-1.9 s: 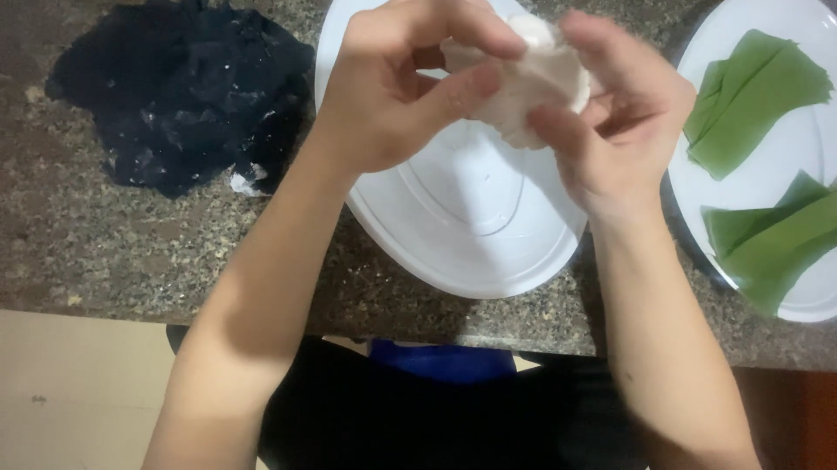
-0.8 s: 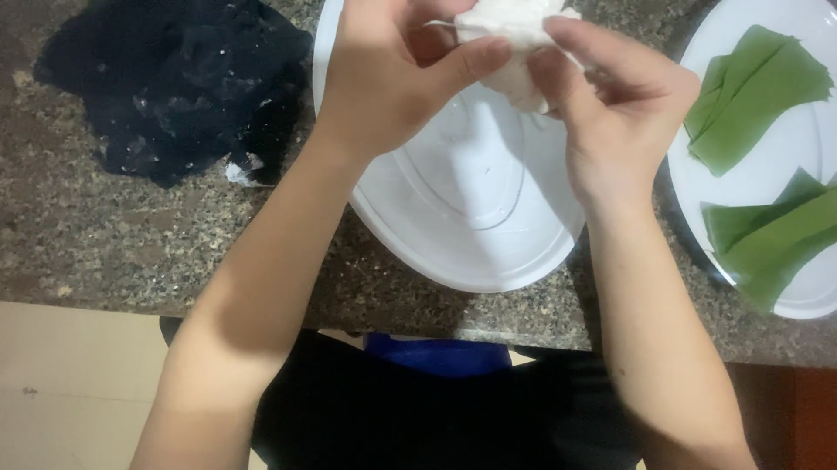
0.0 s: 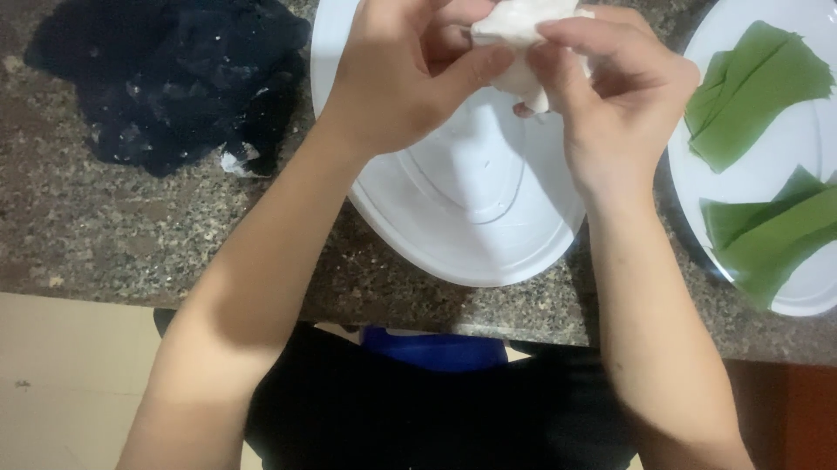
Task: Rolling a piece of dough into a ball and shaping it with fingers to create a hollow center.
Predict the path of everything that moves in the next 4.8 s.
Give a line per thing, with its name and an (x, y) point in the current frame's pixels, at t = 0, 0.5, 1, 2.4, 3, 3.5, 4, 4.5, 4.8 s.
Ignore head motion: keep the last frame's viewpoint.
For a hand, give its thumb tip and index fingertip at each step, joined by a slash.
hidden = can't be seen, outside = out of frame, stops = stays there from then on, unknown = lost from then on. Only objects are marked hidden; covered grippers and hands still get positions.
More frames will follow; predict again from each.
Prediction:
piece of white dough: (527, 39) (530, 19) outside (529, 2) (522, 7) (535, 0) (529, 7) (535, 7) (538, 10)
left hand: (507, 55)/(492, 21) (507, 74)/outside (520, 48)/(545, 16) (523, 55)/(515, 48) (515, 70)/(520, 31) (509, 48)/(500, 21) (509, 53)/(497, 39) (515, 55)/(503, 28) (510, 55)/(501, 30)
right hand: (544, 40)/(547, 33) (525, 80)/(570, 10) (534, 61)/(546, 44) (531, 60)/(534, 54) (533, 65)/(543, 47) (541, 54)/(547, 36) (535, 61)/(542, 39) (566, 54)/(560, 40) (547, 69)/(550, 43)

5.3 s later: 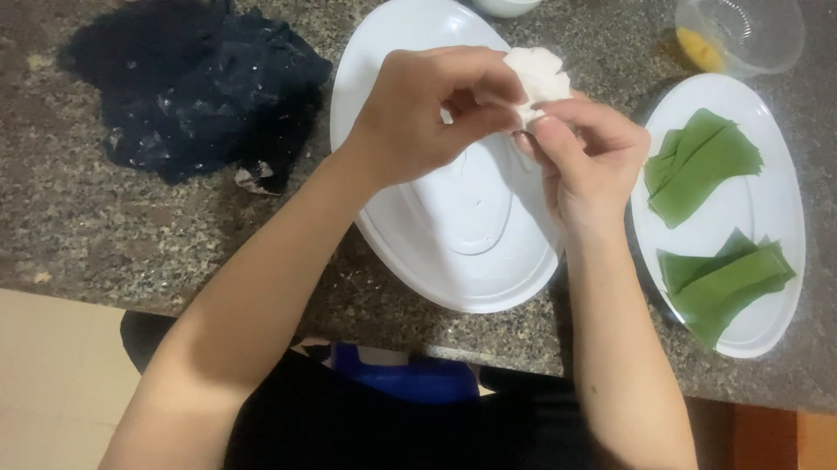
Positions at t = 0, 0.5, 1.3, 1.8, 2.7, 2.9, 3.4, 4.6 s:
piece of white dough: (536, 84) (537, 84) (534, 84) (529, 84) (500, 134) (499, 143) (503, 149) (500, 140)
left hand: (521, 116)/(517, 101) (523, 114)/(521, 118) (522, 120)/(518, 116) (523, 131)/(532, 93) (516, 111)/(516, 104) (519, 119)/(515, 113) (521, 120)/(521, 117) (493, 104)/(496, 109)
right hand: (539, 119)/(539, 114) (530, 126)/(536, 117) (528, 125)/(533, 119) (534, 135)/(565, 85) (519, 120)/(512, 99) (520, 123)/(512, 107) (520, 122)/(507, 111) (529, 122)/(513, 109)

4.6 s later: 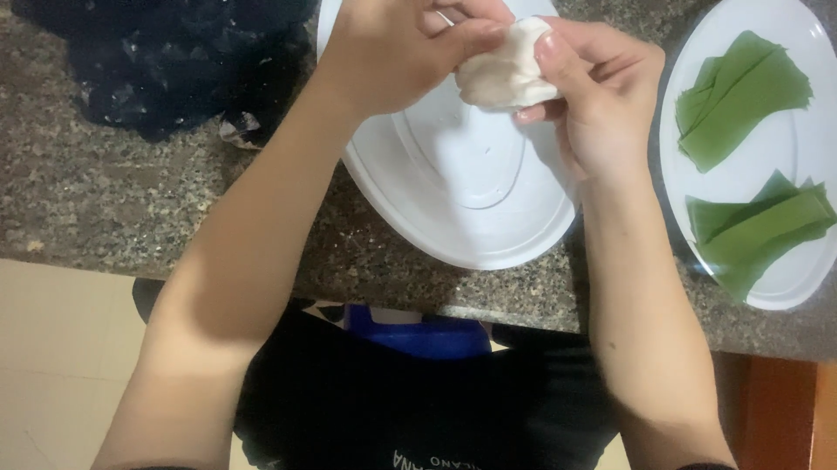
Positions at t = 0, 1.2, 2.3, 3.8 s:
piece of white dough: (507, 68) (484, 99) (470, 98) (474, 70)
left hand: (499, 22)/(503, 30) (480, 73)/(483, 84) (487, 76)/(486, 81) (473, 97)/(465, 57)
right hand: (542, 40)/(523, 28) (488, 79)/(484, 64) (496, 78)/(487, 77) (480, 92)/(493, 72)

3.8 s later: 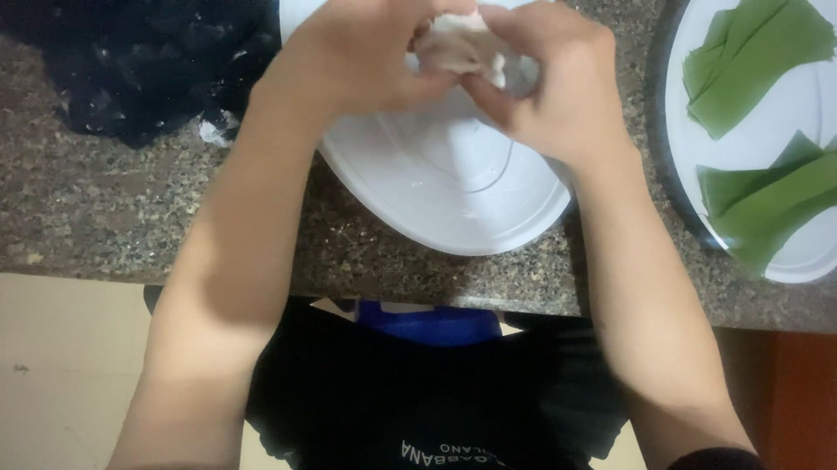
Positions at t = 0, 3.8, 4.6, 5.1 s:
piece of white dough: (460, 47) (589, 57) (534, 52) (538, 84)
left hand: (462, 76)/(451, 33) (465, 34)/outside (523, 141)/outside (509, 122)/(551, 35)
right hand: (467, 70)/(479, 48) outside/(583, 62) outside/(512, 26) (557, 35)/(531, 78)

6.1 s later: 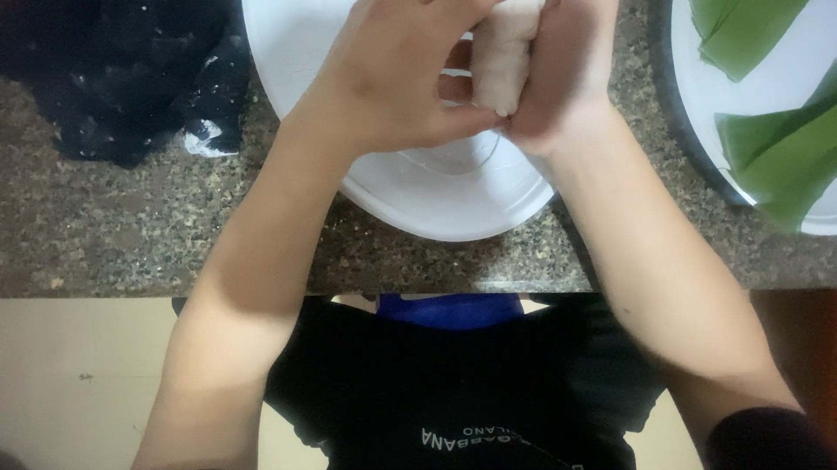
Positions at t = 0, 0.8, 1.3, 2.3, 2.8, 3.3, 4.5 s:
piece of white dough: (505, 55) (541, 37) (518, 27) (526, 49) (529, 48) (509, 51) (497, 75)
left hand: (503, 96)/(517, 15) (550, 88)/outside (529, 19)/outside (519, 53)/outside (496, 56)/outside (511, 15)/outside (516, 15)/outside
right hand: outside/(516, 67) outside outside/(502, 9) outside/(508, 31) outside/(546, 35) outside/(481, 8) outside/(443, 36)

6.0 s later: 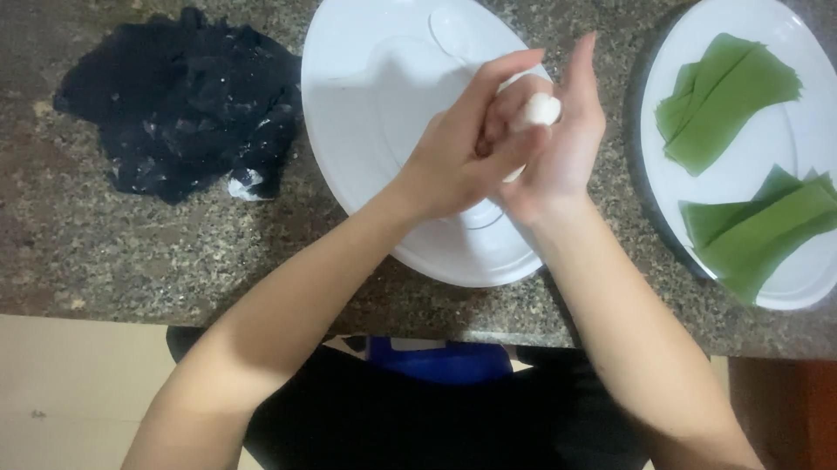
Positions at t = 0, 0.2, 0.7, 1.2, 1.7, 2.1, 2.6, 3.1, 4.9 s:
piece of white dough: (531, 125) (531, 124) (534, 116) (551, 123) (532, 148) (524, 151) (529, 137) (547, 130) (592, 115)
left hand: (545, 142)/(541, 63) (541, 125)/(503, 64) (555, 135)/(542, 132) (558, 144)/(554, 89) (536, 124)/(540, 117) (536, 120)/(542, 108) (537, 147)/(552, 95) (543, 146)/(549, 71) (425, 100)/(412, 69)
right hand: (594, 40)/(530, 126) (611, 41)/(525, 113) (627, 40)/(519, 112) (657, 60)/(532, 120) (627, 62)/(501, 128) (598, 54)/(511, 129) (582, 40)/(533, 117) (593, 32)/(565, 91) (659, 15)/(603, 83)

